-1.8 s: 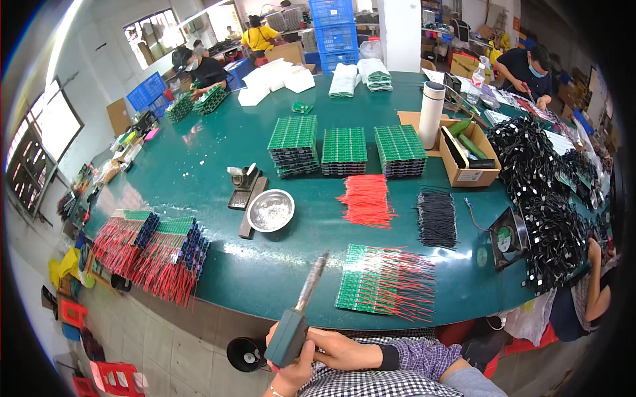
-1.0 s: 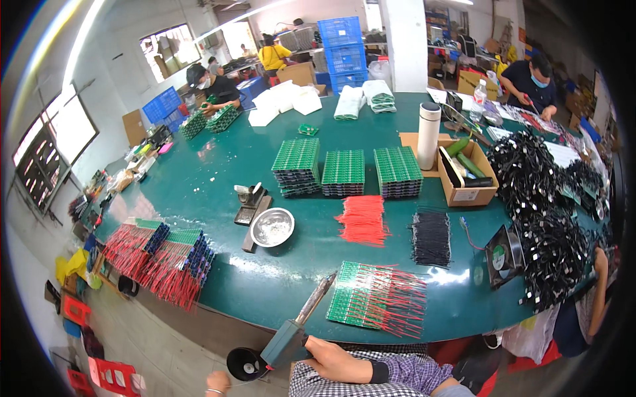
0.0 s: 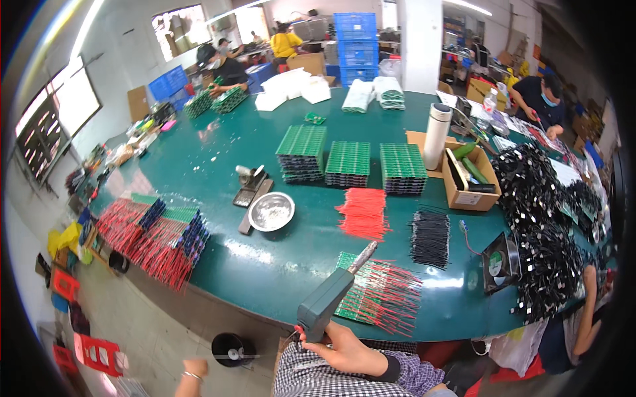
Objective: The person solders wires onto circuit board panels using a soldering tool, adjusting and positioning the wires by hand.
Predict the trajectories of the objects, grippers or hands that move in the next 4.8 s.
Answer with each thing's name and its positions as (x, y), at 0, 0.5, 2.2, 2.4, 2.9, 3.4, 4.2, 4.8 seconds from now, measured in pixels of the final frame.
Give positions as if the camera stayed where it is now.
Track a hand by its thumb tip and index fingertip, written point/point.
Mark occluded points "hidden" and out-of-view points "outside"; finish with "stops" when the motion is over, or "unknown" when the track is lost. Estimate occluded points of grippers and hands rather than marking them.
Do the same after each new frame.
dark teal soldering gun: (328, 298) (301, 308) (265, 305) (273, 299) (259, 297) (248, 294) (243, 301) (259, 354)
thin silver solder wire: (243, 356) (195, 363) hidden hidden hidden hidden hidden hidden
short red wire: hidden hidden hidden hidden hidden hidden (355, 228) (342, 318)
left hand: (204, 370)/(203, 368) (126, 346)/(125, 343) (289, 341)/(282, 317) (289, 318)/(281, 294) (273, 318)/(272, 304) (260, 314)/(262, 302) (256, 322)/(257, 307) (269, 363)/(265, 352)
right hand: (305, 343)/(304, 332) (292, 356)/(292, 345) (289, 352)/(292, 331) (301, 357)/(301, 333) (422, 265)/(423, 262) (358, 237)/(359, 233) (364, 232)/(361, 227) (345, 319)/(348, 316)

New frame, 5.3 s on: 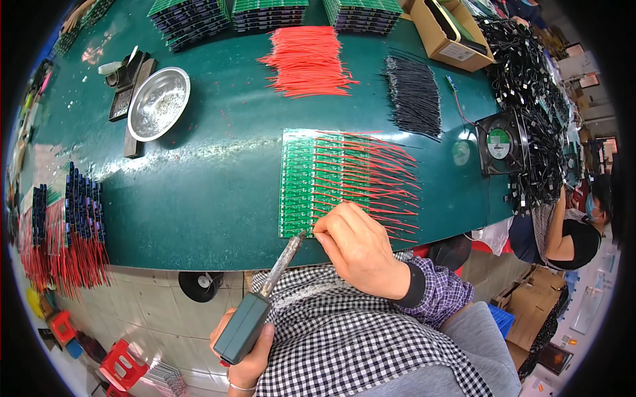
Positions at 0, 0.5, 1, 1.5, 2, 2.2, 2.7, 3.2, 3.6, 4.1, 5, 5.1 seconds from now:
dark teal soldering gun: (248, 318) (253, 317) (239, 321) (96, 309) (149, 229) (159, 248) (165, 253) (159, 249) (157, 244) (163, 246) (173, 246) (185, 242)
short red wire: (313, 231) (312, 231) (311, 231) (311, 232) (309, 236) (314, 236) (347, 237) (356, 247) stops
small bunch of black wires: hidden hidden hidden hidden hidden hidden hidden (407, 97) (395, 88) (403, 83) (338, 109) (329, 126)
left hand: (269, 327)/(255, 318) (270, 328)/(258, 318) (261, 326)/(248, 320) (131, 275)/(113, 268) (185, 234)/(163, 220) (197, 250)/(168, 234) (203, 256)/(170, 235) (199, 248)/(180, 236) (199, 244)/(178, 230) (205, 243)/(184, 230) (206, 264)/(180, 237) (216, 259)/(193, 231)

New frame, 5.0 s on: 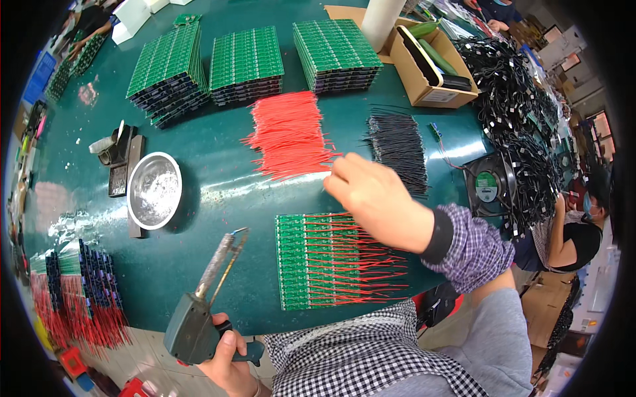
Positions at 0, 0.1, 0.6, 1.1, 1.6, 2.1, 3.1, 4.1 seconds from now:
dark teal soldering gun: (193, 321) (202, 316) (244, 310) (252, 309) (249, 314) (246, 315) (257, 315) (249, 323)
small bunch of black wires: (327, 187) (320, 210) (314, 220) (313, 221) (313, 220) (314, 221) (313, 228) (314, 234)
left hand: (223, 334)/(197, 311) (232, 330)/(208, 305) (261, 322)/(244, 306) (270, 320)/(256, 303) (273, 322)/(256, 308) (263, 321)/(241, 306) (276, 325)/(252, 308) (261, 329)/(241, 314)
right hand: (345, 197)/(339, 190) (338, 219)/(332, 211) (330, 234)/(318, 219) (327, 238)/(316, 221) (328, 237)/(320, 222) (327, 237)/(320, 224) (327, 245)/(320, 229) (329, 254)/(319, 235)

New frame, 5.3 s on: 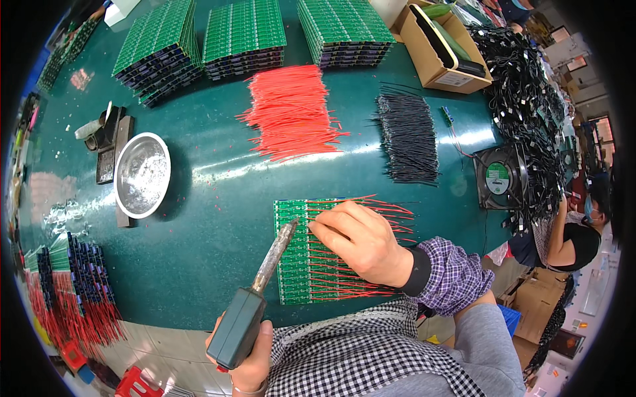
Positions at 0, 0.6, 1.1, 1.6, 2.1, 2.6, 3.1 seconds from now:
left hand: (264, 325)/(242, 307) (264, 328)/(243, 310) (267, 326)/(253, 316) (268, 325)/(256, 317) (263, 332)/(252, 323) (266, 328)/(252, 319) (266, 327)/(252, 318)

